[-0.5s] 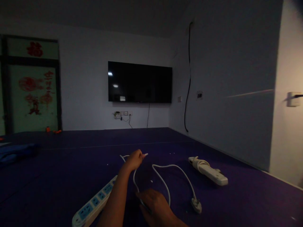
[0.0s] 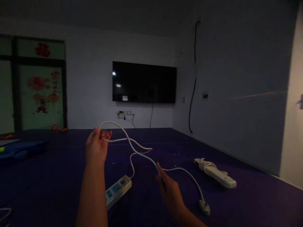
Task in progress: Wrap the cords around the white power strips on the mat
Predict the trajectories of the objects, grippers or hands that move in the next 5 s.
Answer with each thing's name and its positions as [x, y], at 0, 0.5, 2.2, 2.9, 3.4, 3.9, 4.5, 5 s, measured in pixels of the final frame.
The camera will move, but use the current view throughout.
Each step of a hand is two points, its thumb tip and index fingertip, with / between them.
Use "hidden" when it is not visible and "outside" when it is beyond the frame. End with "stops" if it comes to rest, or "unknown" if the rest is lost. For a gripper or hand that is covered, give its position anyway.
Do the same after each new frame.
white power strip with blue sockets and cord: [110, 195] [108, 194] [100, 203] [113, 196] [112, 195] [111, 195] [116, 194] [176, 166]
left hand: [99, 126]/[100, 134] [120, 127]/[123, 132] [125, 127]/[125, 138] [51, 148]/[65, 147] [61, 143]/[70, 145] [46, 149]/[58, 148] [43, 151]/[54, 150] [57, 148]/[61, 148]
right hand: [158, 178]/[155, 165] [168, 118]/[166, 117] [151, 133]/[151, 126] [131, 164]/[132, 167] [140, 135]/[132, 141] [130, 180]/[127, 158] [133, 159]/[134, 161] unknown

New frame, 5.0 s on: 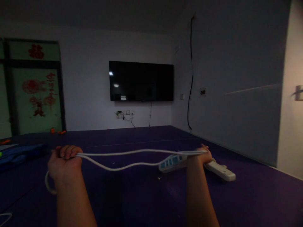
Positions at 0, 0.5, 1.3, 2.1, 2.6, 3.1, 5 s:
white power strip with blue sockets and cord: [176, 161] [178, 156] [188, 162] [172, 170] [172, 173] [176, 162] [182, 161]
left hand: [55, 150]/[59, 149] [40, 162]/[49, 161] [131, 140]/[131, 143] [150, 160]/[151, 157] [133, 145]/[132, 146] [112, 132]/[111, 135] unknown

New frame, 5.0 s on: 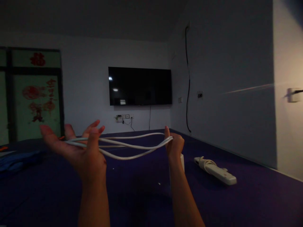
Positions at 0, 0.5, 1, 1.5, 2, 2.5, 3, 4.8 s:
white power strip with blue sockets and cord: [182, 165] [189, 163] [175, 187] [170, 188] [151, 182] [138, 197] [138, 204] [134, 202]
right hand: [166, 127]/[167, 141] [161, 131]/[169, 144] [155, 155]/[160, 159] [152, 155]/[154, 153] [145, 137]/[151, 141] [139, 146]/[143, 149] [147, 172]/[149, 167] unknown

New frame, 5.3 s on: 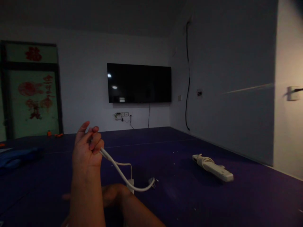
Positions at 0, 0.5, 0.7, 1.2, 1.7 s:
white power strip with blue sockets and cord: [130, 189] [129, 214] [129, 208] [129, 206] [129, 206]
left hand: [93, 132]/[88, 124] [62, 143]/[44, 140] [53, 150]/[30, 151] [94, 133]/[81, 129] [113, 133]/[102, 127]

